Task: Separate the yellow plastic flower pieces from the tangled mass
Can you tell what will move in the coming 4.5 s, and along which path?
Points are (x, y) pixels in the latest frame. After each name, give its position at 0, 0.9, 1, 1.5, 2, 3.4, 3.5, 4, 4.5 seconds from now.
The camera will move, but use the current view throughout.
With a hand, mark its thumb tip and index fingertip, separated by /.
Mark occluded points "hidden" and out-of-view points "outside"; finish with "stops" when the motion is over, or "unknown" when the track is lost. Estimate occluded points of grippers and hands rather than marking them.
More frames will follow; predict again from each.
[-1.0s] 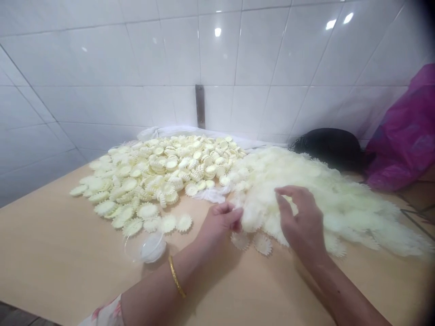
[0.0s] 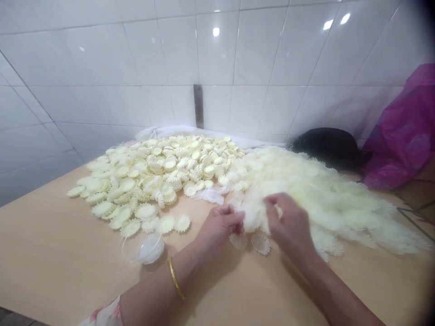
clear plastic cup of white glue: (148, 246) (148, 246) (148, 246) (148, 246) (148, 246) (148, 246) (148, 246) (148, 246) (175, 237)
left hand: (246, 213)/(236, 219) (250, 216)/(241, 216) (248, 215)/(240, 216) (245, 214)/(243, 220) (209, 255)/(198, 225) outside outside (135, 281)/(88, 241) (180, 251)/(168, 218)
right hand: (273, 200)/(268, 205) (252, 210)/(249, 220) (258, 207)/(254, 215) (246, 212)/(245, 195) (251, 207)/(256, 190) (183, 247)/(170, 239) (184, 249)/(171, 242) (214, 252)/(206, 248) (223, 236)/(217, 242)

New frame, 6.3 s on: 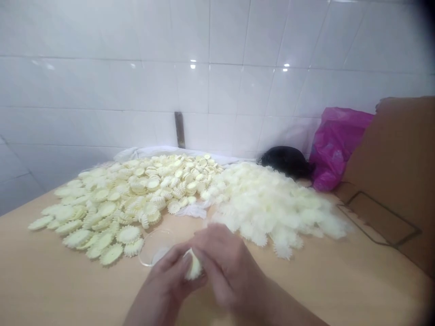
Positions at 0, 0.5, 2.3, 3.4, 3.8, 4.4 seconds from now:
yellow toothed flower piece: (194, 264) (229, 219) (204, 215) (209, 221) (210, 224) (200, 215)
left hand: (192, 257)/(200, 254) (230, 213)/(228, 211) unknown
right hand: (202, 254)/(190, 261) (238, 227)/(226, 217) (207, 231)/(195, 226) unknown

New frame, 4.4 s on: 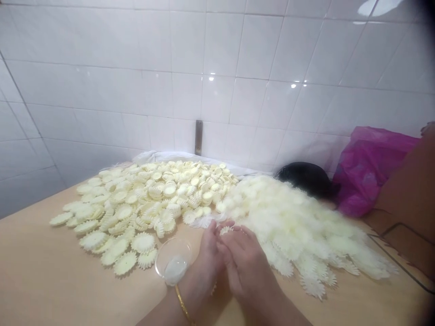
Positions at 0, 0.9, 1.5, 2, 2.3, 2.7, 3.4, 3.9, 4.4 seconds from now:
yellow toothed flower piece: (226, 232) (235, 241) (234, 245) (248, 243) (242, 237) (219, 230) (233, 237) (242, 241) (256, 236)
right hand: (223, 248)/(213, 252) (241, 246)/(231, 231) (244, 243)/(234, 244) (257, 236)/(248, 240) (261, 233)/(254, 227) (243, 245)/(240, 233) (247, 235)/(240, 228) (242, 239)/(238, 225) (258, 231)/(259, 241)

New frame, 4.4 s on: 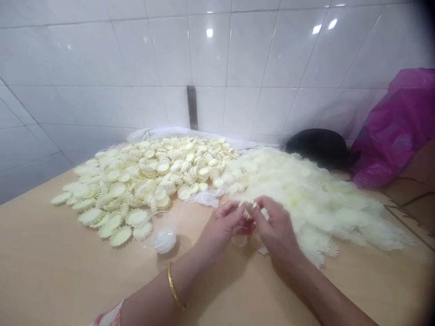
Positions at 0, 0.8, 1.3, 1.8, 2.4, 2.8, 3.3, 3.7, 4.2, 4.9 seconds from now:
yellow toothed flower piece: (247, 211) (226, 219) (222, 208) (212, 202) (242, 213) (240, 216) (240, 216) (237, 213) (242, 217) (244, 211)
left hand: (248, 209)/(248, 209) (231, 209)/(230, 206) (220, 194)/(228, 197) (216, 194)/(224, 199) (238, 203)/(243, 206) (241, 209)/(240, 210) (242, 210)/(241, 207) (241, 211)/(236, 215) (244, 207)/(236, 217) (243, 209)/(241, 214)
right hand: (250, 206)/(252, 216) (229, 224)/(218, 212) (116, 275)/(149, 276) (208, 223)/(198, 214) (245, 208)/(238, 206) (243, 207)/(240, 208) (245, 207)/(243, 213) (239, 209)/(234, 209) (244, 201)/(242, 215) (249, 198)/(248, 215)

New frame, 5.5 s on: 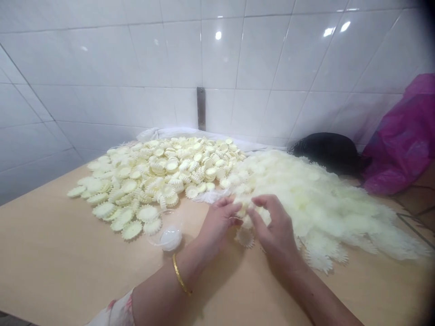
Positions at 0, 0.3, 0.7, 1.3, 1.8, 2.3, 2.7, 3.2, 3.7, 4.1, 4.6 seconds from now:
yellow toothed flower piece: (243, 213) (231, 206) (236, 209) (233, 211) (236, 211) (242, 221) (241, 216) (246, 220) (244, 213) (247, 218) (252, 212)
left hand: (243, 204)/(238, 206) (235, 202)/(232, 198) (248, 206)/(240, 199) (245, 205)/(238, 204) (243, 205)/(242, 203) (254, 212)/(248, 215) (238, 199)/(253, 206) (251, 214)/(253, 212) (246, 206)/(244, 215) (246, 201)/(245, 215) (245, 200)/(248, 216)
right hand: (250, 207)/(253, 205) (266, 196)/(268, 207) (255, 203)/(256, 214) (253, 203)/(254, 214) (279, 186)/(272, 189) (256, 203)/(250, 206) (245, 217)/(250, 217) (253, 212)/(252, 221) (248, 213)/(249, 213) (251, 209)/(255, 221) (256, 205)/(257, 218)

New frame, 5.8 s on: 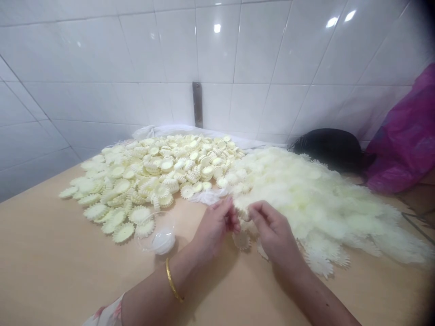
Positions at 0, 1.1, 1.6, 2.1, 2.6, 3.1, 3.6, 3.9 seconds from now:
yellow toothed flower piece: (241, 213) (231, 214) (225, 206) (231, 209) (239, 213) (249, 223) (238, 217) (275, 202)
left hand: (233, 197)/(234, 214) (237, 212)/(229, 210) (228, 205)/(224, 197) (222, 196)/(224, 200) (237, 205)/(239, 204) (247, 211)/(239, 227) (238, 208)/(242, 221) (242, 214)/(243, 228)
right hand: (250, 209)/(250, 220) (238, 217)/(229, 211) (113, 268)/(150, 274) (212, 223)/(201, 219) (242, 218)/(236, 204) (247, 202)/(247, 220) (228, 212)/(231, 194) (261, 193)/(257, 197)

